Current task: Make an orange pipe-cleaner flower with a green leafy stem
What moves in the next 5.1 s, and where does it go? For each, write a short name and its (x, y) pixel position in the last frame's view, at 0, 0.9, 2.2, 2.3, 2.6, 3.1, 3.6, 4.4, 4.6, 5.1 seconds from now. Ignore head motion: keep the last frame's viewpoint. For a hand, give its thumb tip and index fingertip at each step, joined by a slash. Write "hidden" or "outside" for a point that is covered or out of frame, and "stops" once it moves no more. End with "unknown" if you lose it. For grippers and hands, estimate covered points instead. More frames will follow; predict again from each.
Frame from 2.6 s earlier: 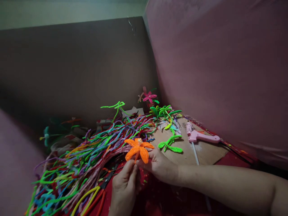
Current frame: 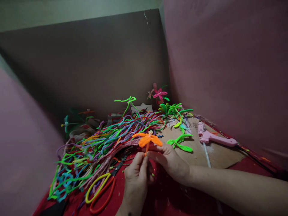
left hand: (150, 157)/(151, 165) (150, 160)/(150, 160) (146, 159)/(147, 160) (147, 158)/(149, 159) (149, 160)/(149, 161) (148, 157)/(149, 159) (148, 156)/(149, 161) (147, 159)/(149, 160) (148, 156)/(147, 162) (149, 156)/(150, 163)
right hand: (148, 154)/(142, 157) (149, 151)/(146, 151) (148, 157)/(141, 154) (148, 156)/(143, 154) (149, 155)/(148, 149) (147, 155)/(140, 154) (148, 155)/(145, 153) (148, 154)/(142, 153) (148, 156)/(140, 153) (149, 152)/(140, 154)

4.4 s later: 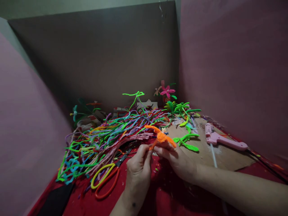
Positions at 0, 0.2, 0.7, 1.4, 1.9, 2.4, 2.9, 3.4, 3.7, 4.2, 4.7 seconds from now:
orange pipe-cleaner flower: (161, 137) (158, 134) (157, 133) (160, 136) (157, 132) (161, 133) (161, 134) (157, 131) (158, 131) (159, 134) (156, 132)
right hand: (155, 147)/(149, 146) (155, 149)/(147, 146) (158, 145)/(147, 146) (155, 147)/(153, 147) (156, 145)/(148, 149) (156, 145)/(152, 146) (156, 147)/(155, 149) (155, 147)/(149, 146) (156, 148)/(153, 148) (156, 148)/(151, 151) (157, 146)/(150, 147)

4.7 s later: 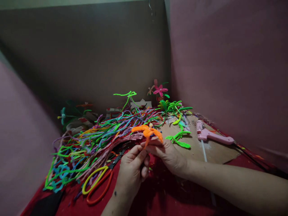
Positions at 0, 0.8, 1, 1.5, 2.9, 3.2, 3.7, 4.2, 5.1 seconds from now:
orange pipe-cleaner flower: (148, 132) (145, 142) (144, 143) (145, 145) (150, 129) (150, 129) (150, 128) (156, 131) (154, 129)
left hand: (147, 149)/(147, 152) (151, 162)/(148, 174) (148, 162)/(142, 182) (150, 162)/(156, 177) (146, 152)/(148, 155) (146, 150)/(147, 156) (146, 151)/(147, 158) (146, 154)/(147, 148) (144, 153)/(148, 151)
right hand: (148, 147)/(142, 148) (148, 149)/(148, 154) (148, 150)/(149, 156) (148, 152)/(151, 158) (146, 148)/(142, 147) (146, 148)/(142, 144) (147, 152)/(142, 146) (147, 148)/(145, 149) (145, 148)/(142, 149)

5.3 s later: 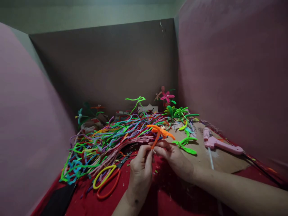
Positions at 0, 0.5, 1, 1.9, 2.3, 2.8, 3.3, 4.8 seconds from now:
orange pipe-cleaner flower: (160, 132) (158, 132) (159, 135) (165, 129) (166, 129) (165, 131) (164, 129) (172, 124)
left hand: (151, 153)/(154, 151) (151, 153)/(154, 151) (154, 152)/(154, 158) (158, 152)/(154, 155) (157, 153)/(156, 154) (161, 155)/(157, 154) (159, 154)/(156, 155) (155, 158)/(158, 164)
right hand: (154, 148)/(149, 148) (152, 149)/(147, 146) (151, 152)/(146, 149) (158, 147)/(155, 148) (162, 150)/(156, 149) (160, 150)/(158, 149) (162, 149)/(154, 149) (177, 132)/(177, 136)

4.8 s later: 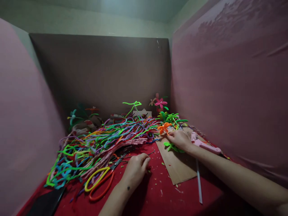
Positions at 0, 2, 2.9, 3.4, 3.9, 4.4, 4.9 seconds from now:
bent lime-green pipe cleaner: (135, 104) (135, 104) (152, 111) (154, 110) (155, 105) (136, 106) (109, 124)
left hand: (149, 158)/(152, 164) (150, 163)/(156, 161) (150, 164)/(152, 166) (149, 163)/(150, 168) (150, 164)/(151, 168) (149, 164)/(150, 167) (147, 165)/(148, 168)
right hand: (169, 135)/(169, 138) (122, 148)/(116, 141) (132, 123)/(133, 120) (157, 106)/(158, 106) (164, 104)/(164, 104) (143, 107)/(140, 107) (117, 115)/(114, 111)

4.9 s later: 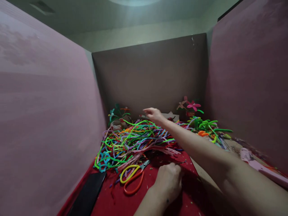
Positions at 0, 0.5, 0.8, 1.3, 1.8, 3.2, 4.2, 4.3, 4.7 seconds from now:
bunch of darker green pipe cleaners: hidden hidden hidden hidden (167, 123) (161, 122) (169, 104) (167, 105) (161, 110)
left hand: (180, 174)/(180, 177) (182, 174)/(182, 177) (181, 172)/(181, 176) (180, 169)/(182, 177) (166, 141)/(166, 131) (162, 141)/(162, 134) (162, 140)/(162, 133) (162, 140)/(161, 131) (162, 134)/(159, 124)
right hand: (147, 115)/(144, 111) (167, 119)/(167, 117) (167, 122)/(167, 120) (162, 133)/(163, 130) (165, 119)/(166, 118) (158, 119)/(159, 117) (169, 103)/(169, 104) (168, 104)/(168, 105) (162, 111)/(162, 110)

